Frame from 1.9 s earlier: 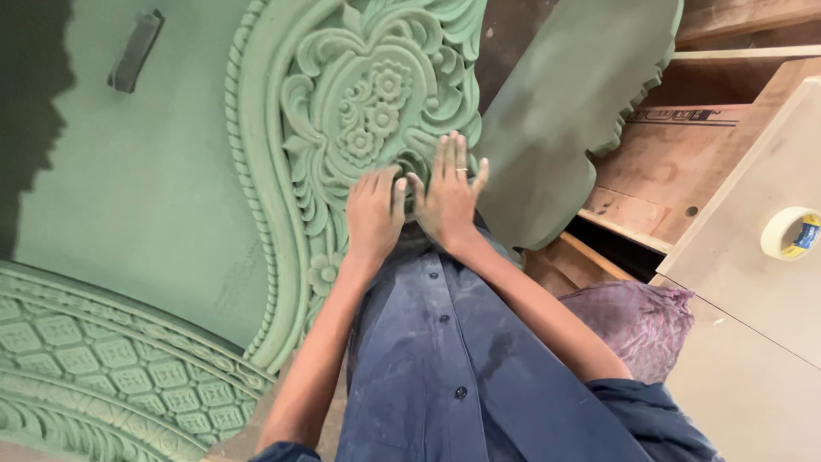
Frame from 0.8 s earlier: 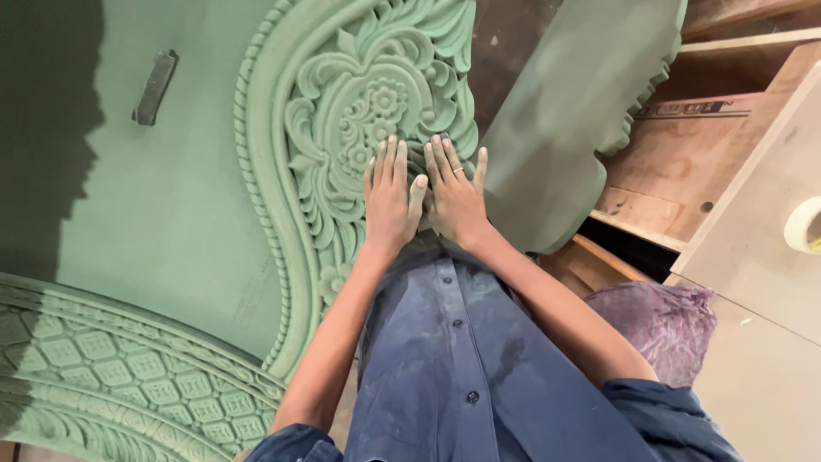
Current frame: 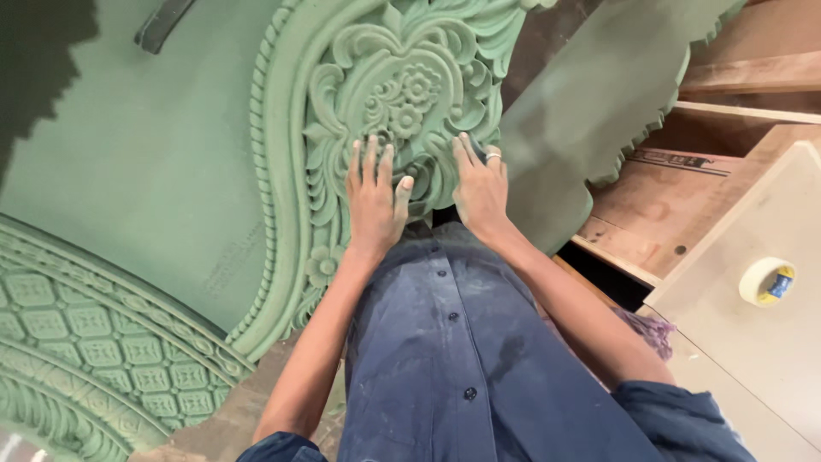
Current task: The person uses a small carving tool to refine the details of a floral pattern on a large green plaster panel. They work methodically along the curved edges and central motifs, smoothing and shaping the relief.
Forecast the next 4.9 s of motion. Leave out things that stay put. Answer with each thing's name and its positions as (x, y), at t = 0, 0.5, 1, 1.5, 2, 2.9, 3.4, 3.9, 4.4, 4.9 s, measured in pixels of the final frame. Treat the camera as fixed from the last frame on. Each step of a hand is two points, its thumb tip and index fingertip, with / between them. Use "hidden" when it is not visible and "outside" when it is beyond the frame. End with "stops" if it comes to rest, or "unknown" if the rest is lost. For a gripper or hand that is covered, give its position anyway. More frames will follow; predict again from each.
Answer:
small dark gray sandpaper piece: hidden hidden hidden hidden hidden hidden (435, 141) (409, 141) (416, 128) (405, 118)
small dark gray sandpaper piece: (477, 151) (486, 127) (471, 138) (483, 129) (477, 147) (468, 127) (489, 147) (524, 148) (530, 141) (533, 142)
left hand: (406, 178)/(386, 146) (403, 174)/(381, 141) (406, 166)/(384, 133) (406, 163)/(387, 136) (410, 156)/(388, 134) (435, 152)/(417, 139) (438, 154)/(436, 138) (453, 163)/(458, 138) (453, 159)/(455, 145) (434, 158)/(436, 140)
right hand: (471, 169)/(461, 130) (472, 157)/(457, 123) (464, 165)/(454, 124) (478, 156)/(451, 130) (471, 158)/(450, 135) (456, 142)/(447, 126) (467, 147)/(465, 148) (512, 144)/(504, 147) (519, 134)/(510, 137) (521, 134)/(511, 137)

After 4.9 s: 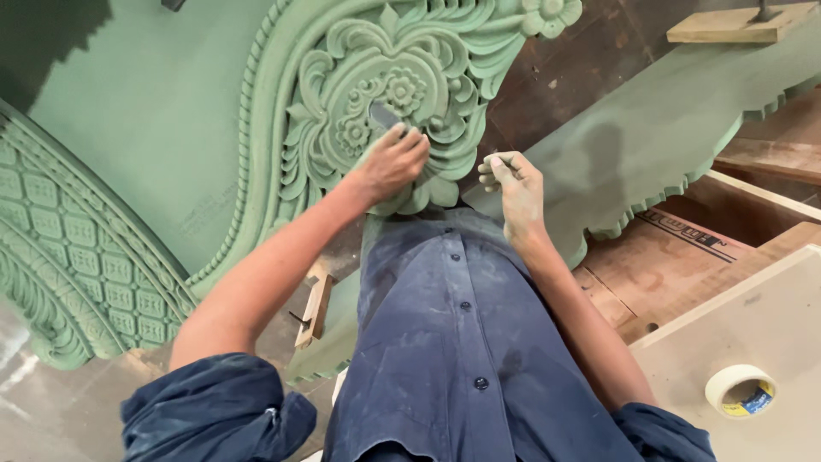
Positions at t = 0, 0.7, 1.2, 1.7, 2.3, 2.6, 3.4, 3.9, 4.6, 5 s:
small dark gray sandpaper piece: (386, 118) (389, 136) hidden hidden hidden hidden hidden (369, 102) (386, 150) (362, 156)
small dark gray sandpaper piece: (505, 168) (509, 161) (513, 168) (517, 169) (520, 167) (523, 167) (526, 174) (521, 166) (439, 130) (441, 134)
left hand: (408, 163)/(413, 146) (435, 161)/(439, 148) (434, 160)/(436, 144) (371, 139)/(375, 124) (458, 142)/(448, 138) (447, 156)/(451, 148) (445, 156)/(449, 150) (375, 95)/(365, 81) (395, 148)/(387, 130) (370, 144)/(365, 129)
right hand: (494, 158)/(486, 159) (495, 157)/(487, 155) (499, 159)/(489, 155) (505, 159)/(496, 156) (509, 160)/(500, 158) (510, 159)/(502, 157) (517, 163)/(508, 161) (507, 157)/(500, 152) (435, 144)/(443, 131) (427, 132)/(447, 132)

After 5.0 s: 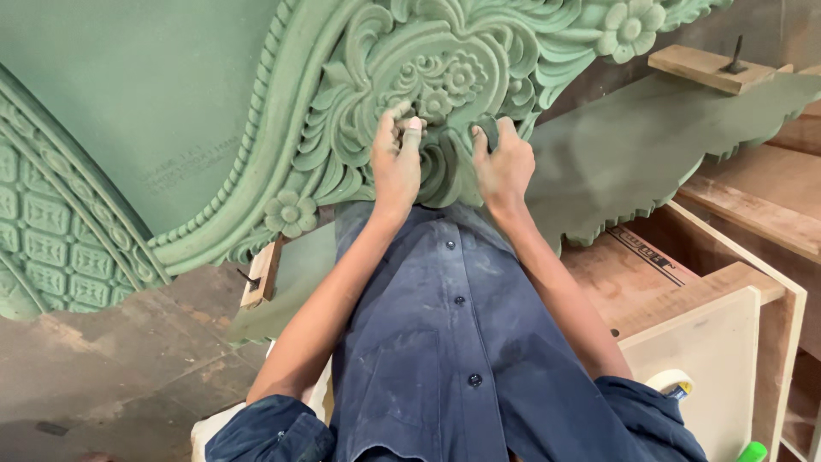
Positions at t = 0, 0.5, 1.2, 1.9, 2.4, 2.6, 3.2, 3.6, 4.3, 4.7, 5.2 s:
small dark gray sandpaper piece: (400, 133) (403, 137) (386, 141) (392, 150) (389, 143) (389, 148) (385, 144) (389, 146) (392, 147) (393, 145) (393, 158)
small dark gray sandpaper piece: (488, 133) (482, 141) (514, 135) (524, 181) (498, 136) (539, 163) (516, 173) (488, 129) hidden hidden hidden
left hand: (415, 124)/(410, 105) (421, 124)/(421, 114) (402, 128)/(405, 121) (406, 136)/(411, 129) (407, 134)/(411, 131) (407, 132)/(412, 127) (400, 131)/(406, 127) (406, 135)/(409, 131) (409, 135)/(414, 132) (407, 137)/(410, 135) (405, 144)/(408, 145)
right hand: (475, 128)/(493, 134) (474, 139)/(488, 139) (512, 139)/(520, 131) (479, 161)/(476, 140) (491, 163)/(479, 136) (492, 157)/(491, 139) (473, 153)/(470, 142) (478, 145)/(478, 142) (488, 141)/(480, 125) (459, 155)/(450, 133) (455, 166)/(450, 153)

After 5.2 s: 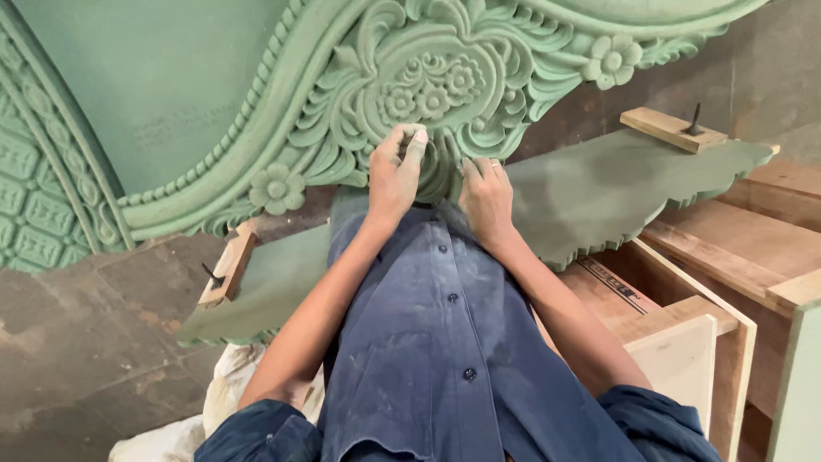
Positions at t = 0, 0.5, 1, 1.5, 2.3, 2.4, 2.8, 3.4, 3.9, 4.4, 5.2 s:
small dark gray sandpaper piece: (404, 146) (401, 149) (404, 155) (401, 163) (401, 174) (407, 164) (415, 177) (445, 191) (442, 188) (442, 182) (409, 182)
small dark gray sandpaper piece: hidden hidden hidden hidden (473, 167) (480, 164) (493, 192) (511, 176) (501, 186) (519, 180) (479, 157)
left hand: (418, 134)/(419, 136) (419, 140)/(419, 140) (420, 144)/(421, 144) (417, 148)/(418, 148) (420, 158)/(421, 159) (425, 158)/(425, 159) (435, 169)/(433, 169) (460, 194)/(455, 183) (457, 180)/(452, 172) (456, 175)/(452, 173) (426, 177)/(424, 174)
right hand: (457, 166)/(454, 153) (455, 158)/(452, 144) (446, 171)/(453, 144) (442, 173)/(457, 140) (442, 196)/(458, 156) (438, 195)/(453, 154) (480, 207)/(466, 166) (505, 204)/(493, 162) (500, 208)/(496, 156) (501, 207)/(487, 161) (465, 204)/(466, 151)

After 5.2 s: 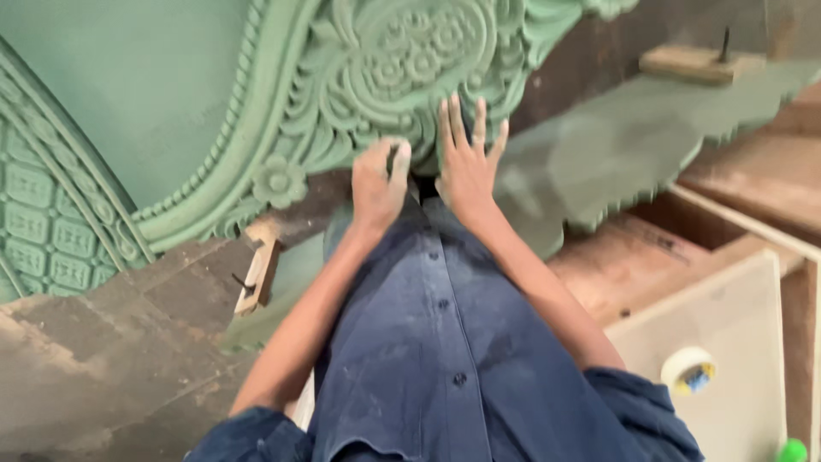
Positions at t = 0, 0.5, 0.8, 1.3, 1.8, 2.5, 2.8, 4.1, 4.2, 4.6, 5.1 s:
small dark gray sandpaper piece: (391, 159) (383, 185) (390, 188) (406, 196) (406, 180) (397, 168) (389, 161) (388, 151) (388, 151) (381, 148) (365, 141)
small dark gray sandpaper piece: (467, 122) (470, 176) (452, 203) (426, 212) (424, 198) (443, 119) (441, 203) (483, 173) (473, 154) hidden hidden
left hand: (407, 150)/(405, 148) (399, 180)/(398, 177) (405, 181)/(403, 177) (428, 200)/(436, 202) (423, 184)/(425, 185) (412, 169)/(414, 166) (411, 159)/(414, 156) (406, 144)/(406, 141) (405, 144)/(405, 141) (399, 139)/(399, 136) (384, 130)/(386, 126)
right hand: (461, 174)/(451, 117) (449, 193)/(455, 154) (438, 219)/(437, 193) (413, 225)/(429, 202) (426, 198)/(433, 186) (440, 163)/(443, 138) (443, 218)/(443, 203) (445, 151)/(442, 127) (436, 148)/(433, 123) (415, 144)/(411, 118) (453, 177)/(444, 153)

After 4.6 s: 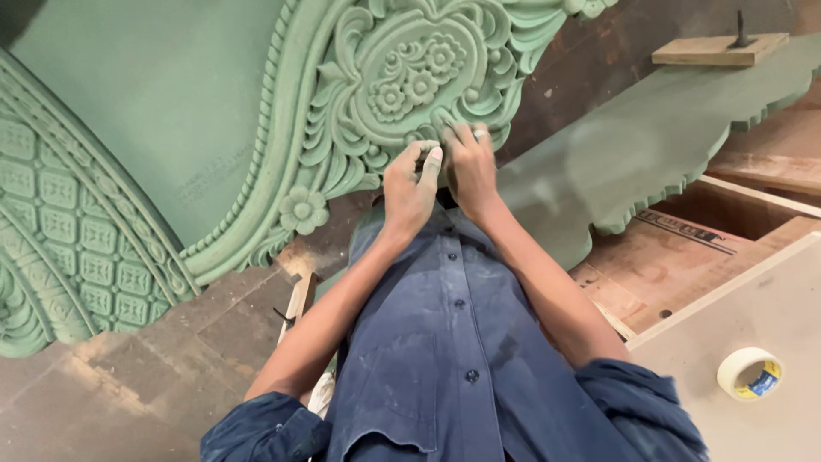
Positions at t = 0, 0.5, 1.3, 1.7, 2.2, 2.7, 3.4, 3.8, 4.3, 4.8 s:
small dark gray sandpaper piece: (421, 163) (406, 158) (413, 165) (452, 178) (458, 177) (453, 190) (456, 183) (445, 177) (446, 193) (450, 187)
small dark gray sandpaper piece: hidden hidden (493, 173) (492, 183) (496, 161) (496, 183) (514, 206) (512, 171) (562, 222) (520, 174)
left hand: (437, 153)/(437, 151) (423, 145)/(423, 142) (428, 159)/(428, 157) (464, 170)/(463, 162) (468, 177)/(468, 168) (466, 177)/(464, 167) (465, 176)/(464, 169) (459, 175)/(458, 167) (458, 175)/(458, 166) (461, 180)/(460, 173)
right hand: (452, 158)/(445, 134) (491, 184)/(480, 163) (480, 200)/(475, 168) (480, 208)/(474, 168) (480, 199)/(482, 158) (481, 201)/(483, 157) (513, 244)/(513, 201) (515, 206)/(502, 167) (571, 253)/(557, 209) (499, 209)/(507, 169)

